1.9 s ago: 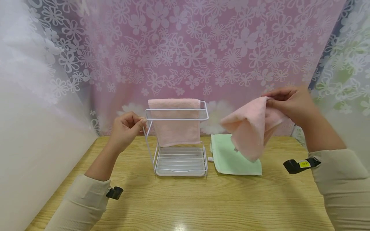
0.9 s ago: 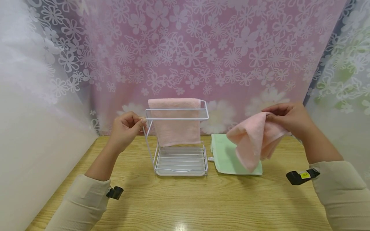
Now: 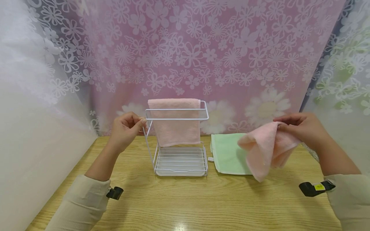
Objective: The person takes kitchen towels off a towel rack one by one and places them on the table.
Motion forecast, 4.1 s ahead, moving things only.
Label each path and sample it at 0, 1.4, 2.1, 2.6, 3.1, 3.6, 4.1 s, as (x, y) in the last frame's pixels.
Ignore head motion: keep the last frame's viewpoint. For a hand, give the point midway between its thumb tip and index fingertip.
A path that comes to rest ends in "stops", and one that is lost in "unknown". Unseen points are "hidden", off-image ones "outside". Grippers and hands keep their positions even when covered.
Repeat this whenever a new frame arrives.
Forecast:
pink towel: (268, 148) (298, 165) (298, 167) (291, 163) (285, 159) (282, 156) (283, 155)
right hand: (278, 124) (308, 140) (303, 141) (293, 136) (285, 134) stops

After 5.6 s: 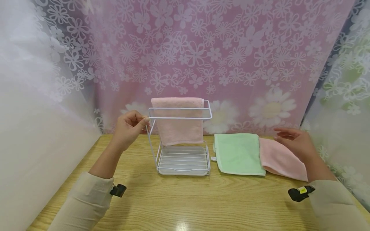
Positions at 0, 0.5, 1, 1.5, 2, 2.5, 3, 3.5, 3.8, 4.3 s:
right hand: (277, 134) (271, 133) (265, 131) (253, 128) (242, 121) (232, 114) (218, 104) (205, 99) (199, 96) (191, 96)

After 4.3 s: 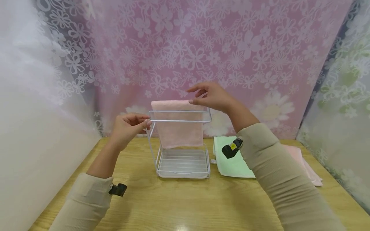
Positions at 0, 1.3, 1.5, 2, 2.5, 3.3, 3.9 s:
right hand: (192, 98) (184, 102) (184, 103) (184, 106) (186, 103) (186, 98) (189, 98)

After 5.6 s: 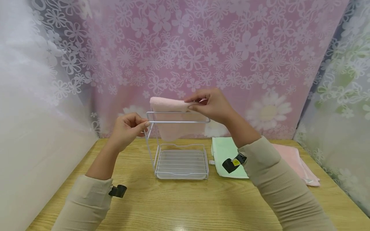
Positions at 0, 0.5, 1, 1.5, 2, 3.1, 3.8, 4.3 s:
pink towel: (179, 117) (180, 116) (179, 114) (180, 111) (182, 112) (187, 112) (192, 113) (197, 115)
right hand: (191, 105) (194, 108) (196, 111) (199, 115) (201, 120) (206, 117) (212, 121) (218, 123)

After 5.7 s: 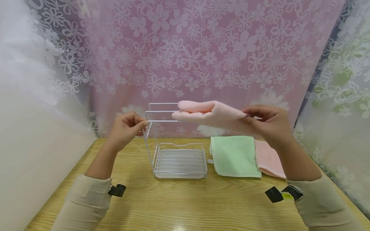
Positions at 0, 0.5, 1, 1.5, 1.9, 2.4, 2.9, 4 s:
pink towel: (216, 116) (228, 114) (239, 116) (246, 122) (254, 144) (243, 158) (243, 168) (226, 176)
right hand: (245, 117) (258, 114) (268, 114) (275, 115) (269, 123) (256, 136) (253, 143) (236, 150)

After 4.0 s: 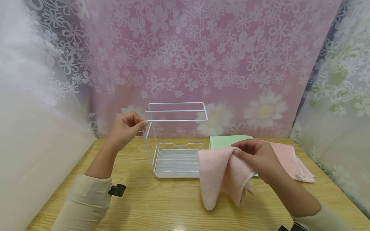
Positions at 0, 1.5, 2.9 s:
pink towel: (225, 175) (253, 188) (239, 185)
right hand: (236, 150) (276, 177) (266, 185)

